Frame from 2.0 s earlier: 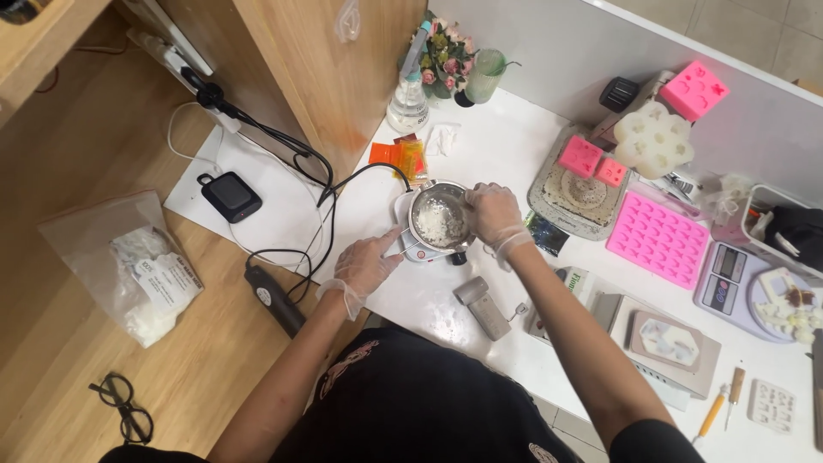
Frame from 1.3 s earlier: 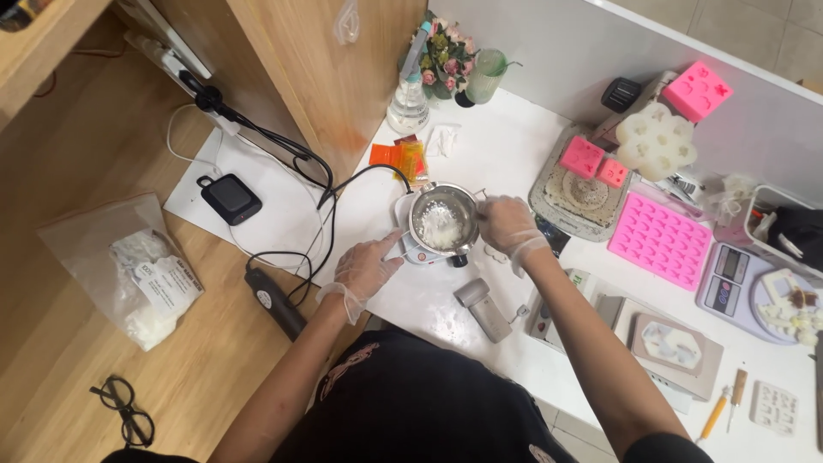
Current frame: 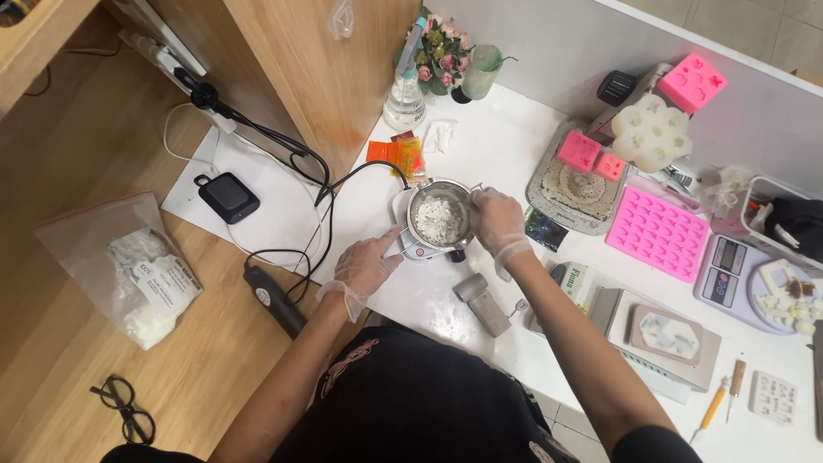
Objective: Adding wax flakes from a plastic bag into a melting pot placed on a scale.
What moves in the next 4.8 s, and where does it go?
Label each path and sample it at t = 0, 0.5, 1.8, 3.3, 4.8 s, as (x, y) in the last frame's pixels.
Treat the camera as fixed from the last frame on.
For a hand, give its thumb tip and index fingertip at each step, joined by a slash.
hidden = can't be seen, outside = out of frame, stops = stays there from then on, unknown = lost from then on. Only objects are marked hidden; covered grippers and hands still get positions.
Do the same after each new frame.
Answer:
thin metal stirring spoon: (465, 203) (466, 202) (464, 211) (460, 221) (459, 226)
right hand: (475, 211)/(471, 206) (474, 210)/(476, 207) (476, 215)/(477, 212) (476, 223)/(473, 225) (472, 225)/(478, 224)

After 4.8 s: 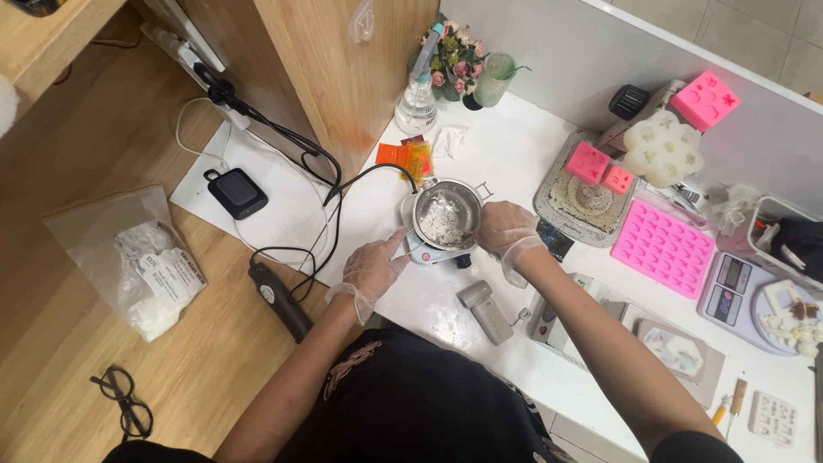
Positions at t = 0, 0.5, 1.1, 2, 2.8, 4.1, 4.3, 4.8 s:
thin metal stirring spoon: (468, 234) (469, 235) (477, 214) (467, 229) (471, 232) (474, 217) (471, 222) (472, 205)
right hand: (481, 233)/(488, 232) (483, 232)/(487, 236) (493, 222)/(485, 221) (487, 241)/(485, 241) (492, 240)/(488, 238) (484, 228)/(482, 221) (483, 234)/(482, 232) (482, 216)/(481, 212)

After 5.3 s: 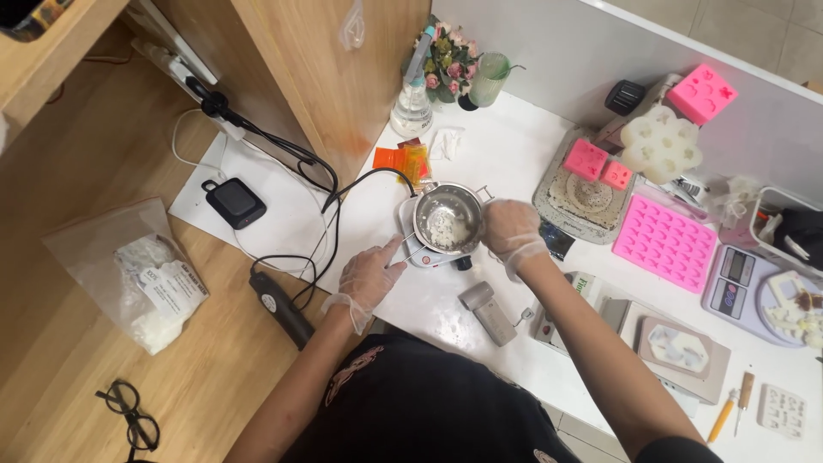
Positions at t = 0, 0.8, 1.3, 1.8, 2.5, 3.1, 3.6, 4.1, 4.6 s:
right hand: (487, 228)/(490, 228) (480, 241)/(485, 228) (484, 247)/(481, 243) (480, 216)/(479, 218) (466, 226)/(480, 212) (475, 275)/(474, 269) (477, 264)/(490, 247) (482, 227)/(476, 216) (485, 237)/(476, 228)

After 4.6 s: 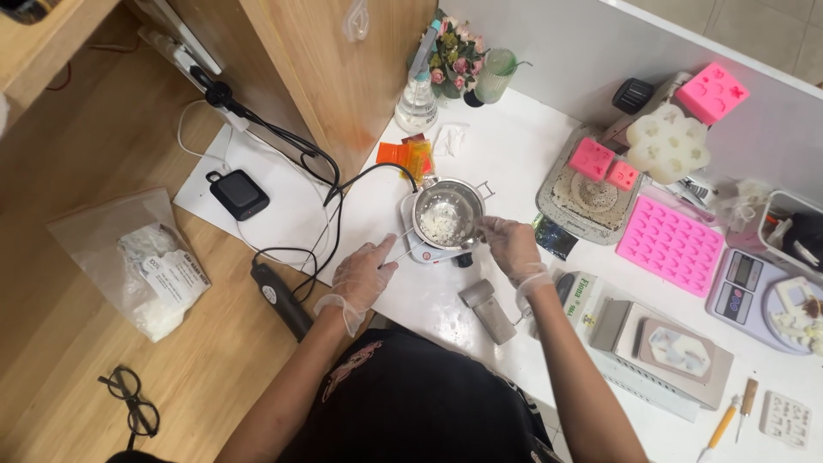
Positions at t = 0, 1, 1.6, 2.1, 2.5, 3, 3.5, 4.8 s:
thin metal stirring spoon: (468, 230) (464, 215) (471, 232) (480, 208) (462, 228) (469, 224) (479, 223) (467, 211)
right hand: (483, 232)/(474, 224) (480, 223)/(476, 216) (490, 241)/(481, 229) (498, 220)/(493, 209) (483, 236)/(476, 229) (495, 232)/(483, 221) (498, 223)/(486, 217) (480, 214)/(470, 214)

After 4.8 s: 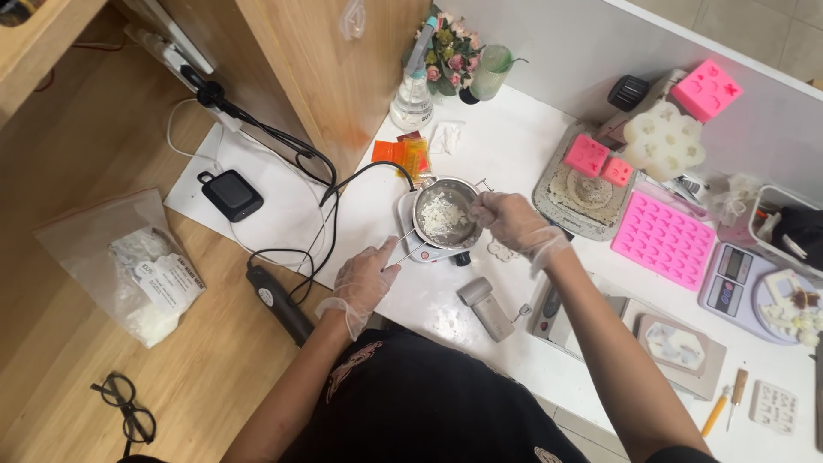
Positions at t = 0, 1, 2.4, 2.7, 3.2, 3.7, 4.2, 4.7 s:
thin metal stirring spoon: (465, 211) (472, 199) (484, 211) (462, 221) (472, 203) (447, 227) (446, 212) (443, 207)
right hand: (479, 214)/(469, 214) (475, 197)/(469, 202) (493, 217)/(491, 214) (487, 217)/(477, 217) (475, 207)/(468, 207) (456, 223)/(454, 224) (451, 205)/(449, 200) (447, 195)/(445, 198)

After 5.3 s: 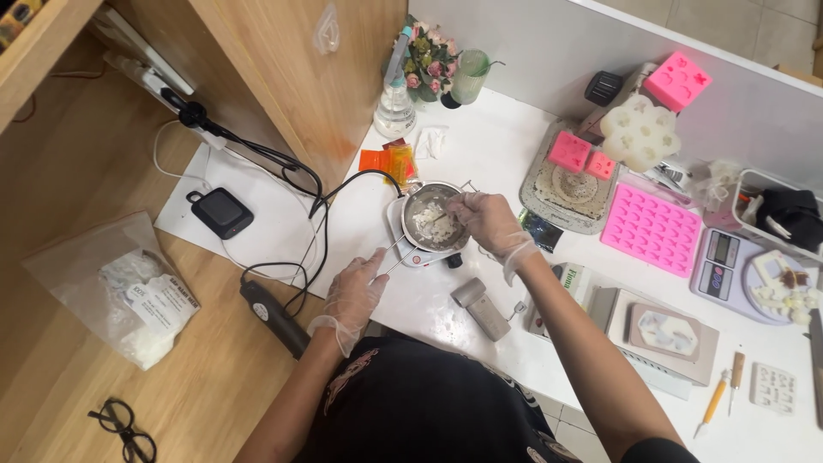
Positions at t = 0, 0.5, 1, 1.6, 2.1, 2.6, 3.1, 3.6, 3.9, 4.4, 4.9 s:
thin metal stirring spoon: (438, 217) (444, 225) (450, 198) (462, 204) (468, 207) (454, 226) (463, 220) (464, 210) (467, 201) (463, 229) (476, 233)
right hand: (452, 214)/(447, 207) (445, 227)/(444, 220) (461, 203)/(453, 196) (473, 206)/(469, 206) (480, 212)/(475, 207) (464, 221)/(459, 219) (470, 214)/(462, 214) (471, 207)/(467, 204) (478, 208)/(474, 204) (469, 230)/(466, 227) (482, 247)/(486, 242)

